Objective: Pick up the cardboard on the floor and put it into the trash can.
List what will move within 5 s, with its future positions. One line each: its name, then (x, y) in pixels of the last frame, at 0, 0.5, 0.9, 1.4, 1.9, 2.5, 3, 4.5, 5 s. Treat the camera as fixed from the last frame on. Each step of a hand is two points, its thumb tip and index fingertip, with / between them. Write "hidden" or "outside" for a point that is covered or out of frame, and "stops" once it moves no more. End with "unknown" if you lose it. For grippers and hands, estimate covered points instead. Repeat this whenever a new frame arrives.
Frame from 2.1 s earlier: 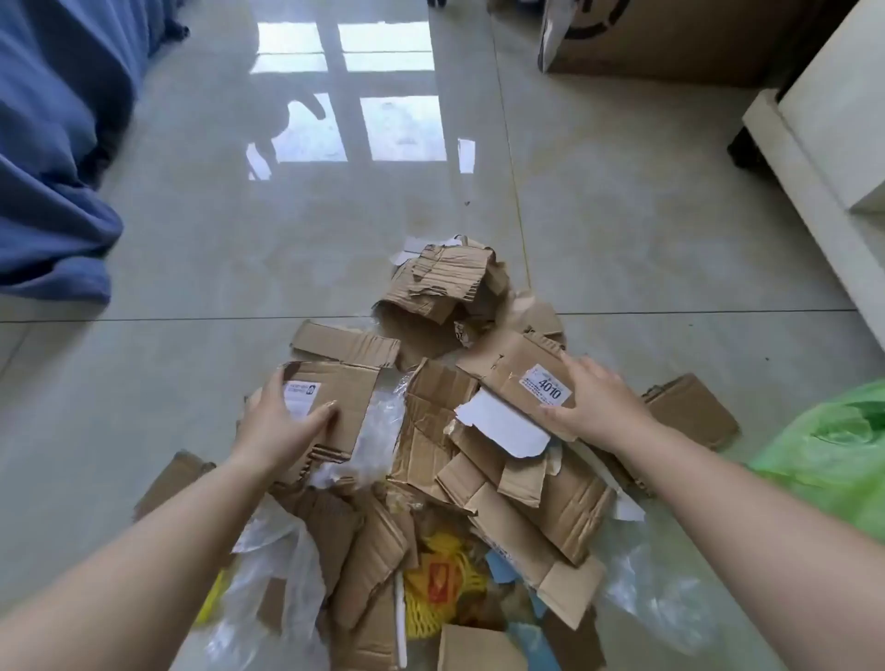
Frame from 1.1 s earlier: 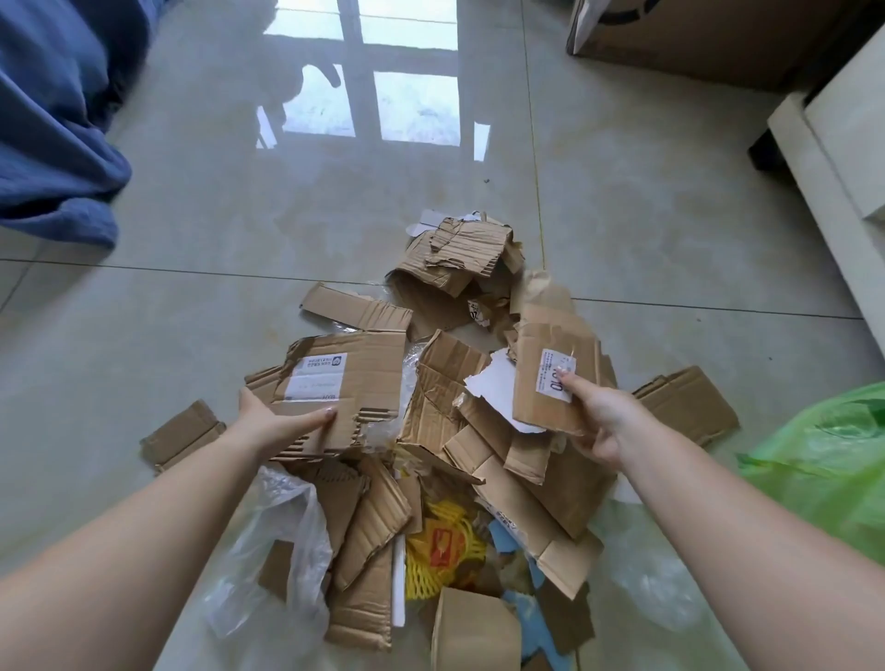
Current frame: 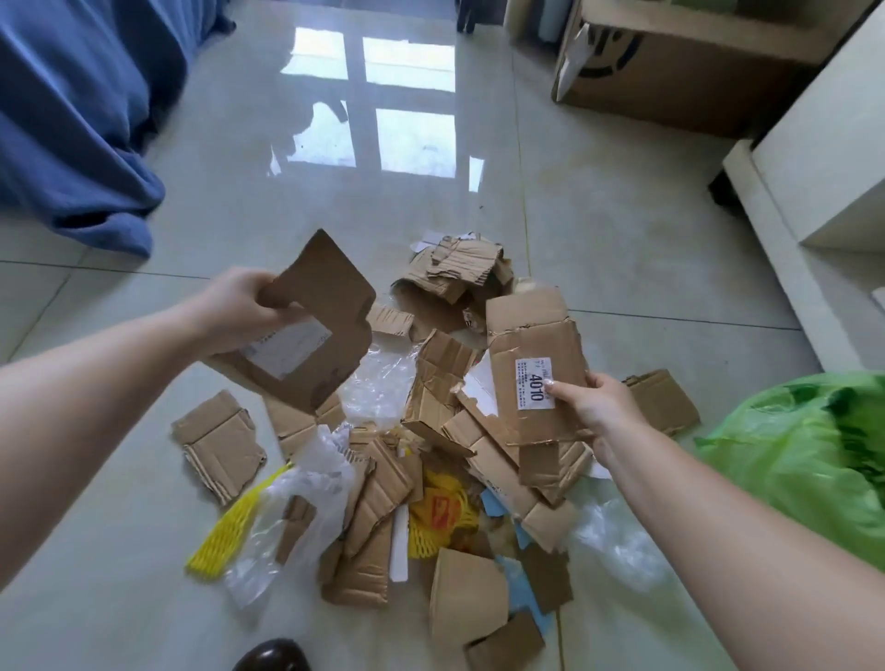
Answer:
cardboard piece with white shipping label: (304, 329) (595, 249) outside outside outside stops
cardboard piece with 4010 label: (535, 371) outside outside outside outside hidden hidden hidden hidden
large cardboard sheet with blue printed scrap: (550, 468) (550, 468) (550, 468) (550, 468) (550, 468) (550, 468) (532, 443) (460, 283) (444, 273)
folded rectangular cardboard piece: (661, 404) (661, 404) (661, 404) (661, 404) (661, 404) (661, 404) (661, 404) (604, 402) (533, 419)
left hand: (310, 312)/(309, 307) (622, 213)/(625, 205) outside outside outside/(882, 376) (540, 397)/(544, 371) (509, 427)/(548, 394) (425, 289)/(411, 275) (416, 279)/(409, 276)
right hand: (540, 386)/(560, 378) outside outside outside outside (669, 428)/(675, 417) (637, 408)/(677, 432) (610, 409)/(606, 414) (542, 418)/(549, 407)

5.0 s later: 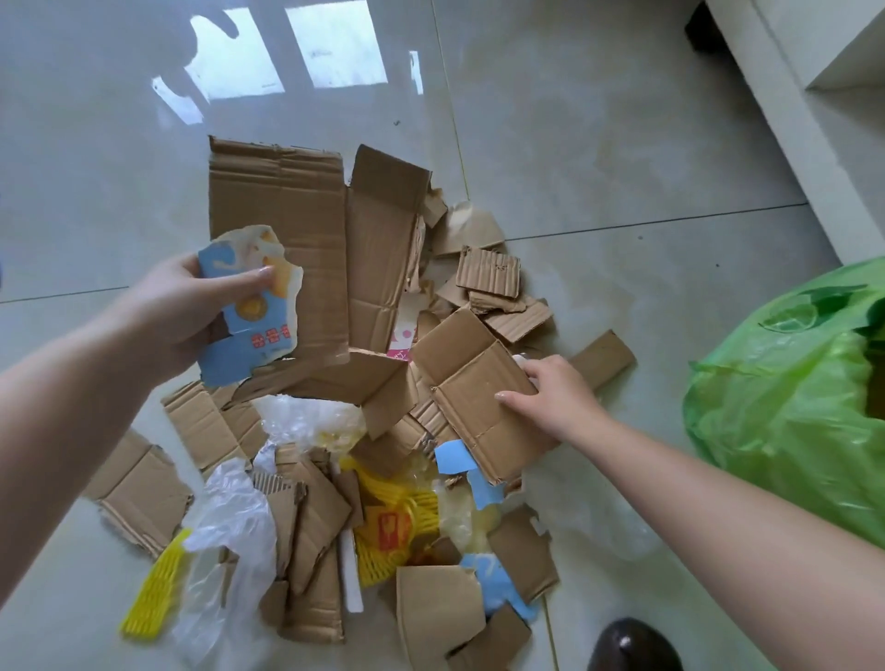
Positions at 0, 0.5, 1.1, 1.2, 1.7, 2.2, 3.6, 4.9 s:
large cardboard sheet with blue printed scrap: (304, 256) (264, 203) hidden hidden outside outside hidden hidden
folded rectangular cardboard piece: (484, 394) (521, 361) outside outside outside outside hidden hidden
long torn cardboard piece with bent flap: (346, 385) (346, 385) (346, 385) (346, 385) (346, 385) (346, 385) (423, 393) (361, 307)
narrow cardboard strip with scraps: (597, 362) (597, 362) (597, 362) (597, 362) (597, 362) (597, 362) (566, 387) (515, 281)
left hand: (276, 269)/(270, 264) (239, 226)/(226, 212) unknown
right hand: (495, 391)/(505, 372) (536, 368)/(539, 353) outside outside outside outside (591, 394)/(562, 367) (500, 252)/(508, 268)

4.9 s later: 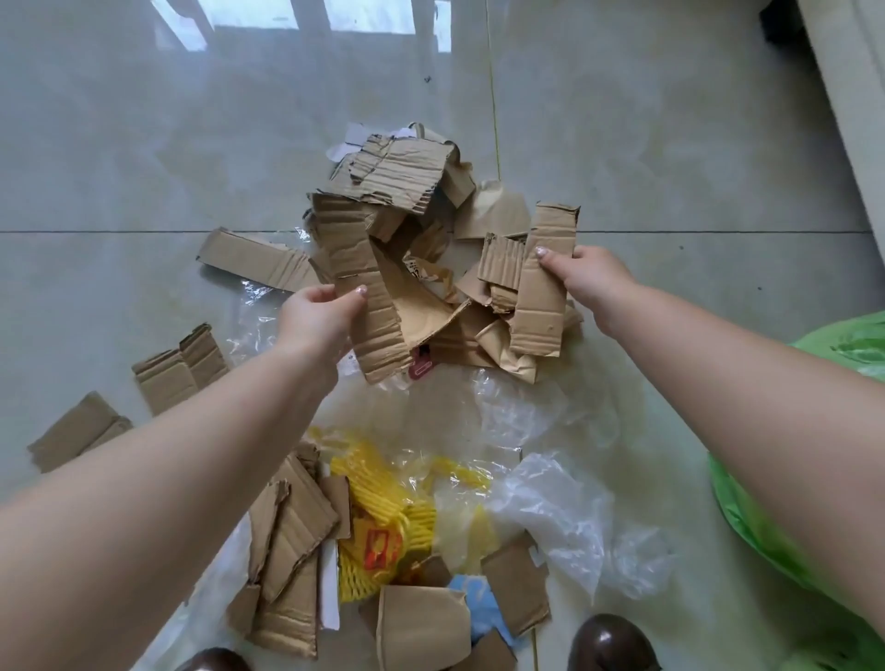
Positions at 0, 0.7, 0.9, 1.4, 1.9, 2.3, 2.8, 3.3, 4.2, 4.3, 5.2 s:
long torn cardboard piece with bent flap: (371, 291) (370, 285) (355, 287) (585, 270) hidden outside outside outside hidden hidden hidden
narrow cardboard strip with scraps: (545, 281) (507, 316) (523, 315) (760, 337) outside outside outside outside hidden hidden hidden
light brown square cardboard piece: (422, 627) (422, 627) (422, 627) (422, 627) (422, 627) (422, 627) (422, 627) (422, 627) (429, 649) (428, 655) (451, 640)
small dark cardboard piece with blue scrap: (517, 582) (517, 582) (517, 582) (517, 582) (517, 582) (517, 582) (517, 582) (517, 582) (534, 590) (532, 616) (520, 662)
left hand: (363, 289)/(354, 288) (359, 272)/(343, 268) (337, 274)/(312, 259) (556, 250)/(590, 189) unknown
right hand: (533, 247)/(538, 265) (485, 292)/(514, 267) (503, 281)/(529, 271) (772, 346)/(731, 327) outside outside outside (563, 666)/(530, 603) (529, 592)/(537, 548) (524, 622)/(535, 580) outside/(510, 611)

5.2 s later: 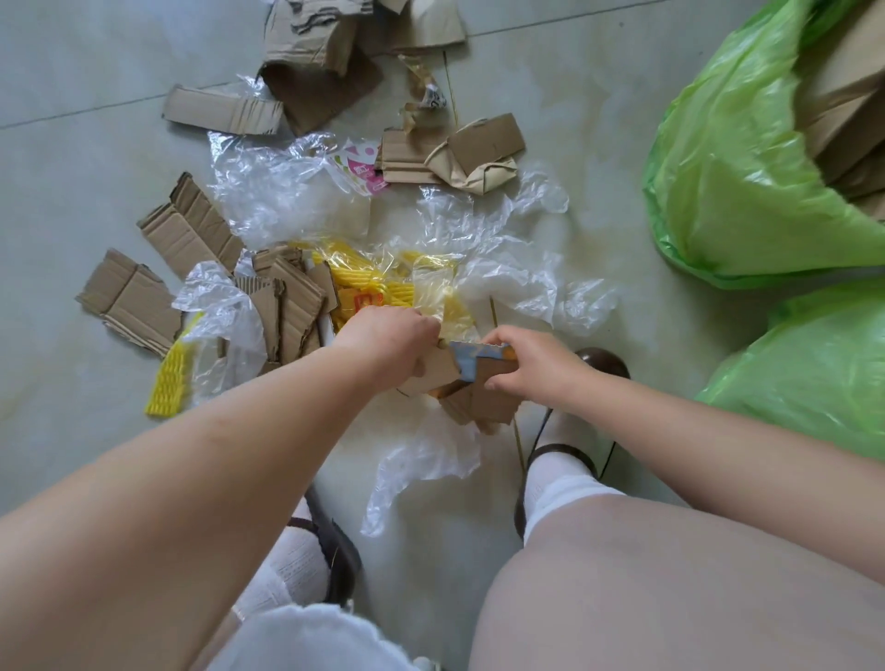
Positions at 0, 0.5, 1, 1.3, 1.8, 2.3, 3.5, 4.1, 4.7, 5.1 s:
light brown square cardboard piece: (431, 369) (526, 139) outside outside outside hidden hidden hidden hidden hidden
small dark cardboard piece with blue scrap: (491, 385) (679, 202) outside outside outside hidden hidden hidden hidden hidden
small creased cardboard piece with torn edge: (130, 302) hidden hidden hidden hidden hidden (147, 298) (146, 294) (159, 283) (85, 200)
cardboard piece with exposed corrugated corner: (260, 315) hidden hidden hidden hidden hidden (271, 309) (168, 250) (107, 180) (176, 226)
left hand: (419, 360)/(425, 331) (518, 144)/(509, 88) outside outside outside/(881, 76) outside (154, 290)/(80, 311) (157, 287)/(82, 307) (110, 295)/(99, 301) (9, 181)/(18, 186)
right hand: (482, 384)/(478, 349) (709, 188)/(721, 143) outside outside outside outside (254, 309)/(280, 270) (187, 237)/(183, 223) (167, 171)/(161, 153) (199, 198)/(200, 199)

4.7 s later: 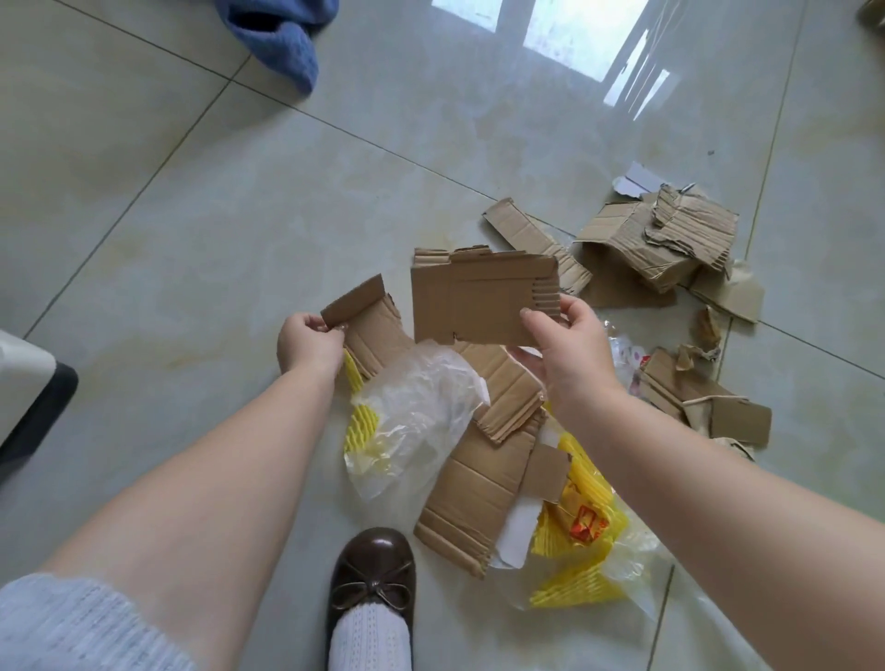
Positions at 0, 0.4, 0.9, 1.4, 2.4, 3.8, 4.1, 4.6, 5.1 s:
small creased cardboard piece with torn edge: (371, 327) (389, 243) (452, 288) (427, 253) (485, 435) hidden hidden hidden outside
cardboard piece with exposed corrugated corner: (484, 296) (492, 354) (475, 399) (476, 360) (523, 259) outside hidden outside outside
left hand: (340, 323)/(326, 321) (368, 211)/(366, 216) (451, 281)/(432, 274) (425, 243)/(404, 233) (481, 421)/(479, 399) outside unknown
right hand: (523, 311)/(530, 296) (520, 339)/(518, 338) (482, 378)/(493, 370) (502, 345)/(513, 323) (549, 249)/(556, 247) outside unknown

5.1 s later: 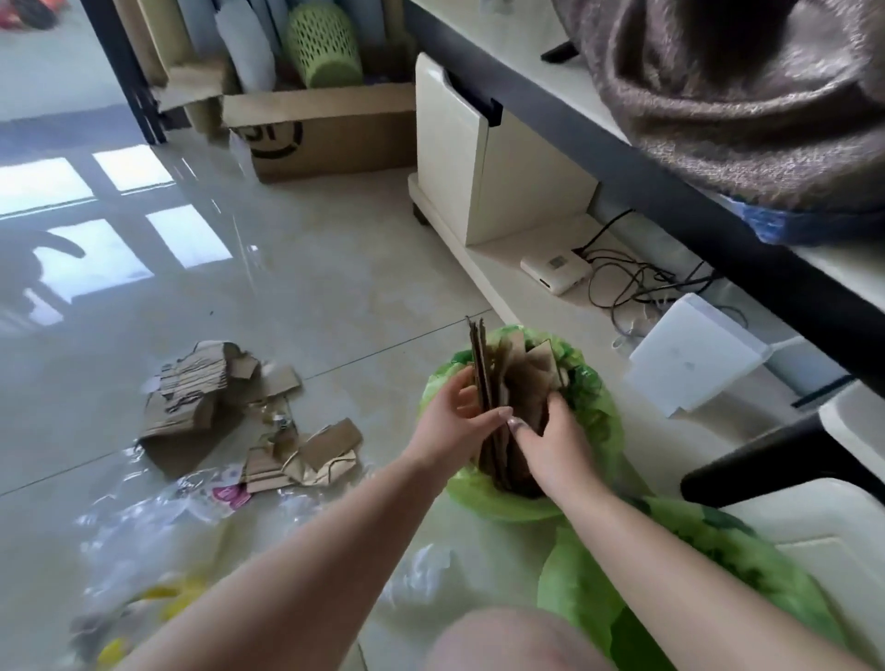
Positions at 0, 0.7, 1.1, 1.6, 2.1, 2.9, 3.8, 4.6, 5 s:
small creased cardboard piece with torn edge: (483, 394) (454, 408) (435, 417) hidden hidden hidden hidden hidden hidden
cardboard piece with exposed corrugated corner: (526, 387) (495, 403) (468, 416) hidden hidden hidden hidden hidden hidden
small ridged cardboard piece: (267, 468) (267, 468) (267, 468) (281, 472) (296, 474) (174, 380) (160, 382) (166, 425) (180, 436)
flattened brown paper cup with cardboard scrap: (326, 455) (326, 455) (326, 455) (315, 461) (331, 456) (306, 351) (295, 362) (256, 339) (222, 354)
left hand: (510, 410)/(484, 368) (12, 474)/(26, 424) (111, 458)/(115, 422) (255, 483)/(267, 443) (282, 466)/(283, 438) (155, 375)/(157, 377) (144, 378)/(137, 378) (157, 411)/(149, 414) (162, 422)/(154, 425)
right hand: (510, 412)/(532, 386) (267, 447)/(277, 373) (246, 476)/(258, 425) (305, 473)/(309, 432) (305, 473)/(300, 433) (290, 339)/(293, 340) (279, 350)/(280, 347) (239, 333)/(239, 330) (207, 346)/(206, 338)

